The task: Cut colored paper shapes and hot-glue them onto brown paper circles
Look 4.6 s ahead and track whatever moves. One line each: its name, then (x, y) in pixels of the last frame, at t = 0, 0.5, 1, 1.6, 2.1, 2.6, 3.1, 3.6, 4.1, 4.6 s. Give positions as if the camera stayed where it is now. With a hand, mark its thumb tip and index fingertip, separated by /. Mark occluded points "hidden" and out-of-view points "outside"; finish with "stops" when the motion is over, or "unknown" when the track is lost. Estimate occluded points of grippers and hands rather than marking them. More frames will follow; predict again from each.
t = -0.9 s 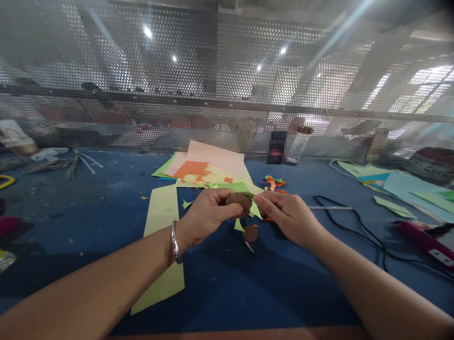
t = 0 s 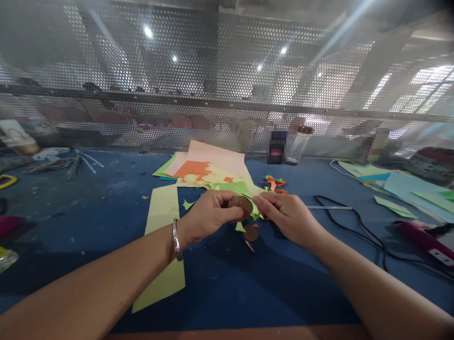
small metal thread snips: (255, 200) (256, 193) (257, 198) (259, 191) (264, 191) (258, 189) (255, 194) (256, 195) (257, 220) (261, 221)
large brown paper circle: (240, 207) (238, 199) (242, 203) (240, 201) (242, 220) (222, 203) (219, 252) stops
green paper circle: (245, 199) (247, 199) (249, 200) (239, 222) (232, 239) (210, 216) (213, 251) stops
left hand: (247, 214)/(251, 215) (248, 201)/(246, 196) (251, 205)/(243, 200) (248, 201)/(243, 190) (248, 222)/(234, 231) (231, 197)/(223, 215) (228, 229)/(217, 236) (215, 198)/(218, 188) (204, 187)/(206, 184) (208, 187)/(201, 188)
right hand: (252, 199)/(267, 217) (257, 193)/(267, 213) (254, 197)/(266, 215) (260, 190)/(269, 211) (262, 188)/(268, 207) (258, 191)/(267, 210) (255, 194)/(266, 212) (250, 201)/(265, 212) (250, 238)/(251, 229) (254, 236)/(260, 236)

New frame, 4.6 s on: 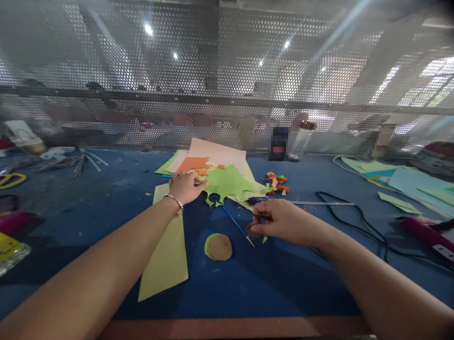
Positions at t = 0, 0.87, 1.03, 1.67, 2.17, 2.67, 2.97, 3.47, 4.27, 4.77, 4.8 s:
small metal thread snips: (261, 216) (267, 185) (270, 182) (271, 181) (263, 189) (261, 191) (262, 188) (263, 187) (253, 187) stops
small brown paper circle: (252, 230) (250, 194) (253, 191) (255, 187) (247, 196) (246, 198) (244, 195) (243, 194) (236, 183) stops
bright green paper sheet: (228, 182) (236, 155) (236, 155) (238, 157) (240, 159) (239, 161) (235, 156) (233, 157) (217, 152) (220, 152) (221, 152)
orange paper sheet: (194, 164) (185, 179) (186, 179) (183, 184) (180, 189) stops
left hand: (209, 184)/(202, 185) (226, 179)/(218, 167) (232, 184)/(227, 172) unknown
right hand: (254, 230)/(260, 230) (253, 192)/(254, 197) (256, 189)/(257, 193) (258, 189)/(259, 193) (249, 196)/(262, 206) (247, 199)/(265, 209) (249, 194)/(261, 205) (250, 193)/(258, 203) (252, 186)/(251, 203) (253, 187)/(253, 205) (253, 187)/(254, 205)

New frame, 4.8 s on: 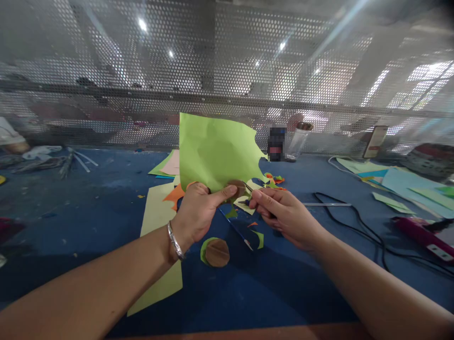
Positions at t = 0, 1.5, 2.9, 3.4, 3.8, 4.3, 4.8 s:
small metal thread snips: (250, 190) (253, 187) (257, 187) (274, 187) (262, 185) (254, 191) (254, 191)
small brown paper circle: (236, 189) (241, 191) hidden (250, 192) (234, 188) (234, 187) (240, 191)
bright green paper sheet: (218, 153) (225, 153) hidden (232, 157) (224, 159) (226, 161) (247, 180)
right hand: (252, 190)/(253, 209) (253, 188)/(261, 211) (250, 194)/(257, 207) (253, 193)/(262, 203) (264, 181)/(255, 202) (255, 185)/(255, 212) (254, 186)/(258, 213)

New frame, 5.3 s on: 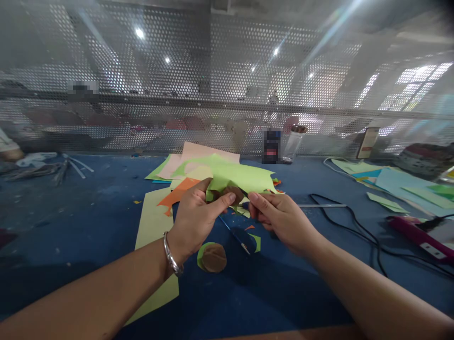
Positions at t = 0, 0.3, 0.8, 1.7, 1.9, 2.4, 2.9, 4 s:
bright green paper sheet: (234, 176) (242, 175) (244, 172) (254, 165) (262, 165) (267, 168) (270, 171) (277, 176)
left hand: (238, 193)/(235, 187) (239, 194)/(237, 191) (239, 194)/(234, 180) (241, 197)/(225, 172) (240, 196)/(225, 171) (240, 197)/(226, 182) (241, 199)/(229, 178) (240, 202)/(229, 168)

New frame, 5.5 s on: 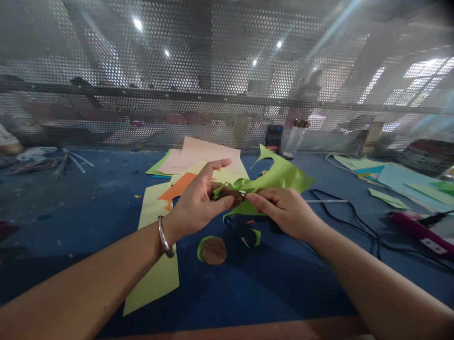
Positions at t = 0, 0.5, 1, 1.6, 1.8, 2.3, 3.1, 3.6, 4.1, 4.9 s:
small metal thread snips: (245, 195) (251, 201) (254, 195) (266, 185) (264, 186) (264, 184) (248, 187) stops
small brown paper circle: (231, 196) (228, 193) (233, 201) (241, 193) (239, 195) (240, 193) (227, 183) (234, 192) stops
bright green paper sheet: (278, 176) (268, 175) (267, 178) (283, 176) (279, 176) (272, 174) (248, 176) (245, 184) (248, 177) (240, 183)
left hand: (240, 200)/(231, 163) (237, 195)/(227, 165) (244, 204)/(235, 171) (227, 187)/(230, 187) (226, 192)/(235, 198) (244, 200)/(248, 195) (233, 184)/(235, 186) (240, 193)/(240, 198) (238, 194)/(240, 199) (238, 193)/(237, 202)
right hand: (247, 196)/(262, 216) (238, 208)/(254, 217) (242, 201)/(247, 207) (249, 192)/(253, 196) (248, 194)/(251, 198) (249, 192)/(251, 196) (249, 187)/(248, 206) (248, 188)/(253, 210) (249, 193)/(257, 212) (249, 191)/(257, 212)

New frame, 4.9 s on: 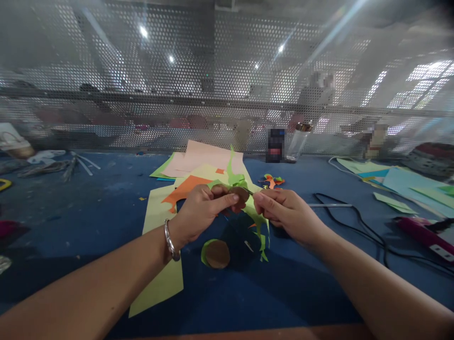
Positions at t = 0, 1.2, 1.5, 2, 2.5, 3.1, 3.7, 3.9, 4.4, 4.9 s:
small metal thread snips: (253, 194) (251, 195) (251, 195) (264, 192) (252, 192) (253, 196) stops
small brown paper circle: (239, 195) (238, 201) (241, 205) (245, 197) (235, 193) (242, 199) stops
bright green paper sheet: (245, 187) (249, 196) (247, 191) (244, 187) (247, 202) (248, 218) stops
left hand: (243, 197)/(242, 205) (240, 203)/(244, 206) (244, 208)/(244, 214) (249, 202)/(247, 204) (239, 194)/(241, 196) (247, 201)/(246, 206) (245, 202)/(244, 206) stops

